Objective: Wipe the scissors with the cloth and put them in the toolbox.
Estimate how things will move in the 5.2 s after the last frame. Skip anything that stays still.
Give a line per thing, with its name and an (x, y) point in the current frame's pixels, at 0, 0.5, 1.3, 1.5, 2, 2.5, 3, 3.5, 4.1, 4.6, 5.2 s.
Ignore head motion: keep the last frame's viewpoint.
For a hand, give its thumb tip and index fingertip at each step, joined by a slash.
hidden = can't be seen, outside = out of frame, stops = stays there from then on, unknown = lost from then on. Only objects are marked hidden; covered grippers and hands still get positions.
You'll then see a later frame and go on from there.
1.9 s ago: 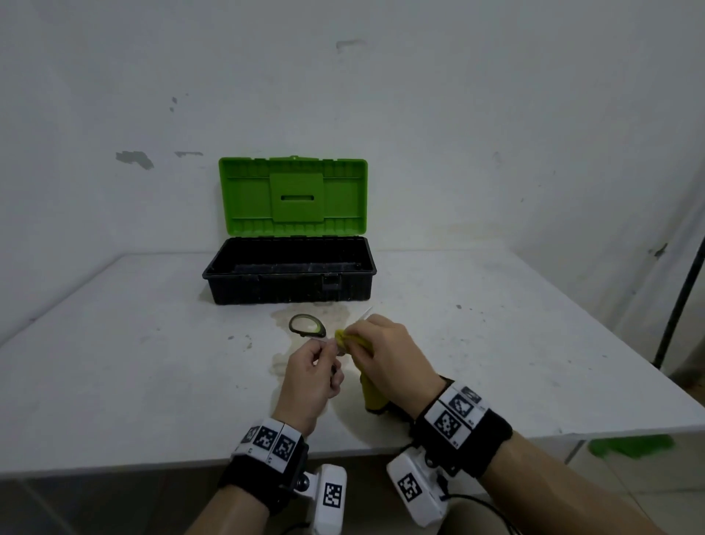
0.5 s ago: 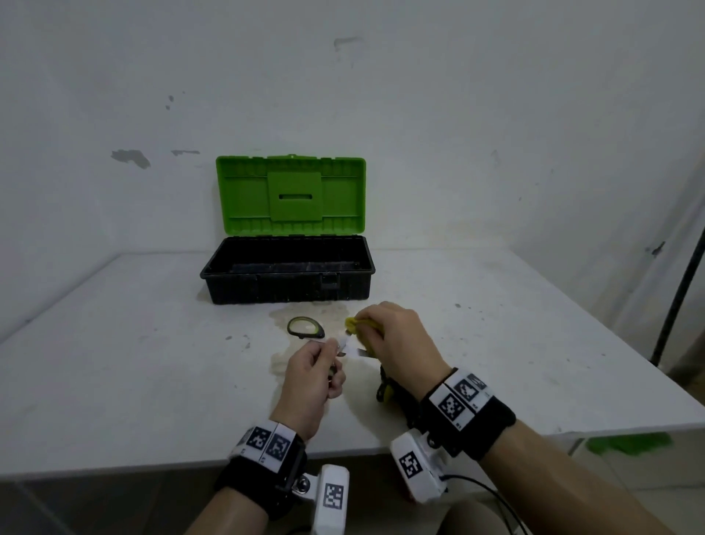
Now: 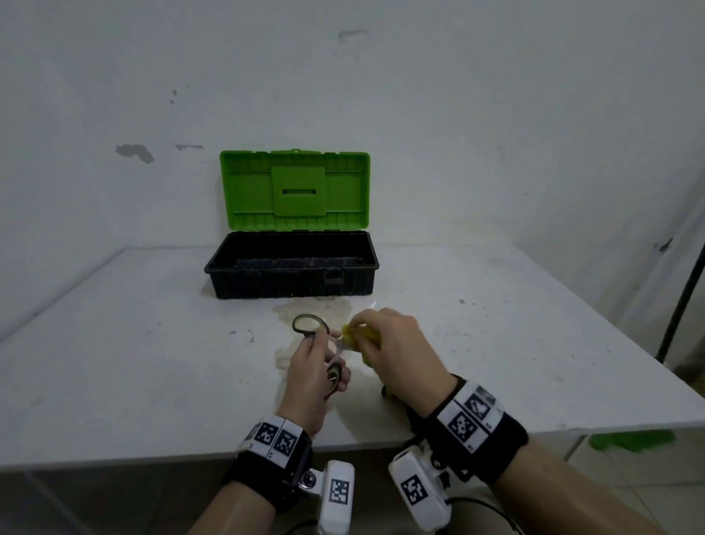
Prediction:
scissors with green and black handles: (336, 345) (319, 342) (338, 355) (336, 358) (337, 356) (344, 352) (343, 349) (343, 349) (341, 354) (340, 346) (344, 351)
yellow and black cloth: (387, 388) (391, 379) (385, 399) (382, 405) (382, 395) (387, 386) (384, 386) (384, 394) (391, 397) (386, 403) (390, 396)
left hand: (323, 329)/(340, 337) (299, 330)/(316, 337) (321, 333)/(346, 336) (323, 332)/(350, 337) (318, 334)/(342, 339) (319, 332)/(344, 341) (326, 328)/(350, 336) (324, 327)/(348, 336) (326, 330)/(348, 343) (316, 326)/(341, 335) (323, 326)/(345, 336)
right hand: (355, 333)/(349, 330) (365, 316)/(359, 320) (346, 346)/(336, 341) (341, 350)/(332, 349) (353, 345)/(350, 344) (357, 339)/(354, 335) (353, 335)/(355, 335) (355, 347)/(352, 343) (366, 364)/(351, 353) (359, 365)/(349, 355) (366, 353)/(357, 342)

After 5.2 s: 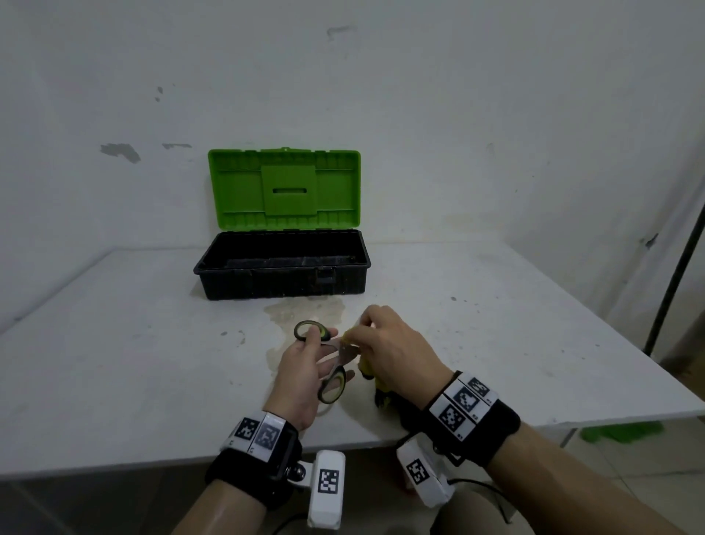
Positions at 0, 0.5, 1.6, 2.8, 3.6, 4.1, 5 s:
scissors with green and black handles: (336, 351) (337, 348) (326, 339) (333, 337) (338, 339) (335, 338) (344, 342)
yellow and black cloth: (382, 395) (376, 402) (384, 359) (381, 379) (394, 366) (394, 364) (405, 357)
left hand: (315, 326)/(336, 336) (313, 326)/(337, 335) (317, 339)/(337, 331) (333, 339)/(335, 342) (337, 341)/(338, 349) (331, 339)/(333, 346) (340, 346)/(339, 351)
right hand: (358, 352)/(348, 341) (349, 371)/(342, 362) (380, 301)/(374, 304) (347, 333)/(340, 325) (366, 306)/(363, 311) (374, 304)/(368, 306) (387, 291)/(383, 297)

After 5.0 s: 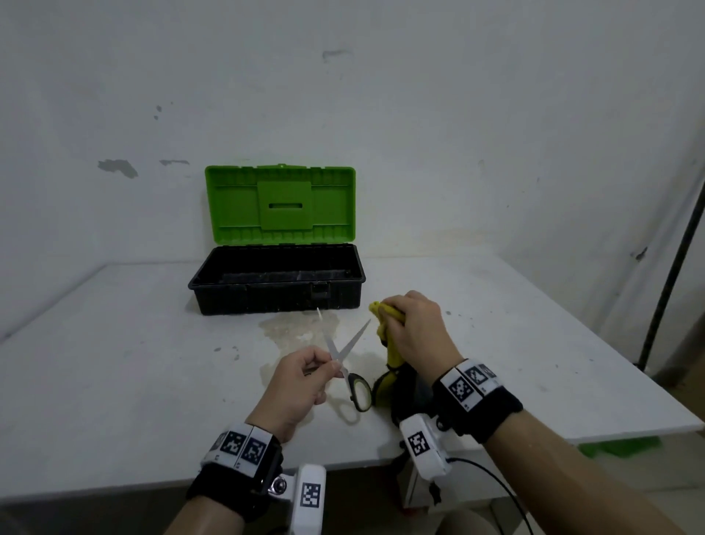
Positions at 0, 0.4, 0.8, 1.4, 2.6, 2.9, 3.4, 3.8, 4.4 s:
scissors with green and black handles: (338, 359) (340, 360) (335, 356) (345, 366) (321, 354) (324, 354) (329, 353) (328, 358) (335, 365)
yellow and black cloth: (399, 373) (387, 381) (377, 386) (385, 388) (364, 407) (365, 402) (368, 399) (373, 394) (377, 394)
left hand: (334, 362)/(333, 368) (338, 363)/(337, 371) (332, 358)/(330, 364) (338, 373)/(337, 362) (324, 340)/(335, 350) (325, 341)/(335, 354) (326, 342)/(337, 355) (329, 345)/(338, 360) (330, 350)/(341, 364)
right hand: (381, 307)/(377, 312) (370, 322)/(367, 330) (343, 337)/(347, 334) (350, 337)/(356, 339) (332, 355)/(333, 346) (339, 346)/(336, 342) (343, 358)/(338, 349) (346, 342)/(348, 348) (345, 350)/(346, 352)

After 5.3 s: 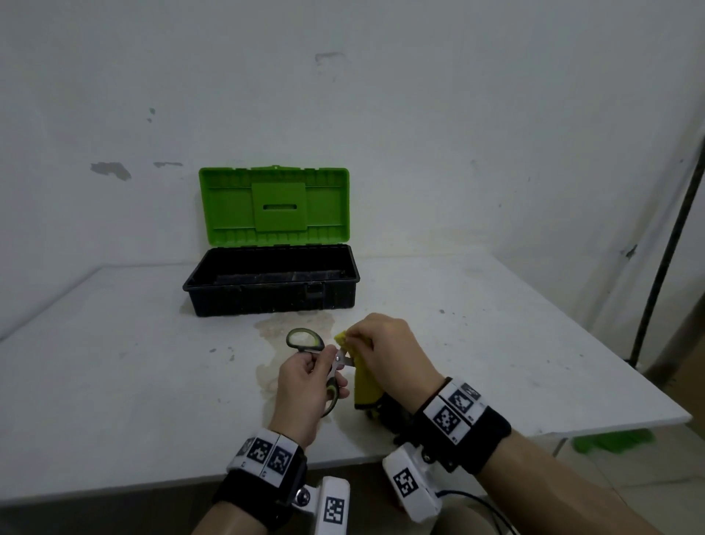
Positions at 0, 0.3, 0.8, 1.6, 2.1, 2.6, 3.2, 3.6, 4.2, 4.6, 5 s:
scissors with green and black handles: (335, 361) (332, 362) (333, 364) (322, 367) (325, 368) (325, 366) (326, 364) (326, 370) (335, 363) (334, 360) (330, 368)
yellow and black cloth: (371, 390) (377, 380) (367, 406) (357, 414) (360, 417) (362, 415) (369, 415) (372, 419) (373, 396) (371, 403) (370, 413)
left hand: (328, 345)/(338, 361) (324, 347)/(334, 362) (315, 342)/(338, 352) (313, 351)/(337, 366) (307, 345)/(335, 355) (307, 346)/(333, 353) (307, 342)/(331, 352) (313, 343)/(338, 354) (305, 341)/(327, 348) (307, 343)/(330, 349) (307, 348)/(330, 352)
right hand: (347, 335)/(345, 341) (352, 323)/(352, 332) (343, 343)/(344, 352) (328, 358)/(325, 365) (328, 366)/(328, 371) (336, 359)/(334, 366) (334, 365)/(330, 368) (335, 390)/(323, 392) (347, 356)/(340, 353) (346, 360)/(341, 356) (339, 370)/(333, 370)

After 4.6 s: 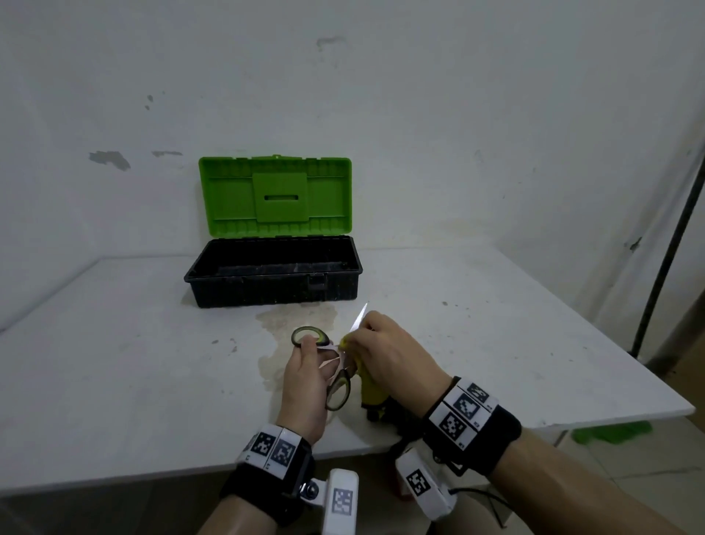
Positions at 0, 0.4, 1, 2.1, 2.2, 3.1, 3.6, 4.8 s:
scissors with green and black handles: (337, 352) (333, 359) (336, 353) (335, 323) (334, 326) (355, 300) (356, 294) (291, 237)
yellow and black cloth: (376, 395) (375, 405) (374, 402) (409, 355) (409, 355) (415, 343) stops
left hand: (311, 335)/(333, 340) (310, 339)/(333, 344) (314, 334)/(335, 337) (307, 309)/(322, 313) (306, 315)/(323, 319) (316, 305)/(319, 296) (339, 319)/(339, 318) (235, 227)/(236, 227)
right hand: (350, 352)/(345, 348) (343, 362)/(337, 362) (347, 351)/(342, 350) (409, 290)/(408, 295) (404, 303)/(404, 299) (366, 319)/(367, 331) (370, 306)/(371, 317) (289, 253)/(303, 268)

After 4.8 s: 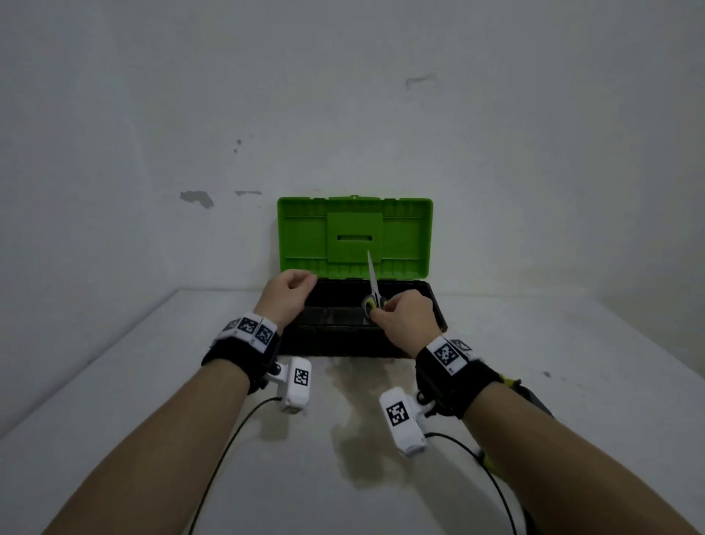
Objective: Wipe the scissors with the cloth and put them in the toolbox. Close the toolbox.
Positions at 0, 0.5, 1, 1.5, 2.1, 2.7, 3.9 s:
scissors with green and black handles: (374, 291) (301, 310) hidden hidden hidden hidden hidden
black toolbox with green lid: (354, 278) (354, 278) (354, 278) (354, 278) (352, 278) (353, 294) (353, 310)
left hand: (315, 276)/(314, 274) (272, 306)/(277, 300) (270, 305)/(276, 295) (268, 268)/(261, 268) (300, 210)/(272, 207) (271, 239)/(268, 251) (272, 315)/(267, 304)
right hand: (372, 309)/(387, 327) (295, 313)/(317, 311) (281, 322)/(290, 318) (369, 275)/(379, 286) (406, 231)/(435, 219) (425, 243)/(440, 257) (425, 316)/(438, 294)

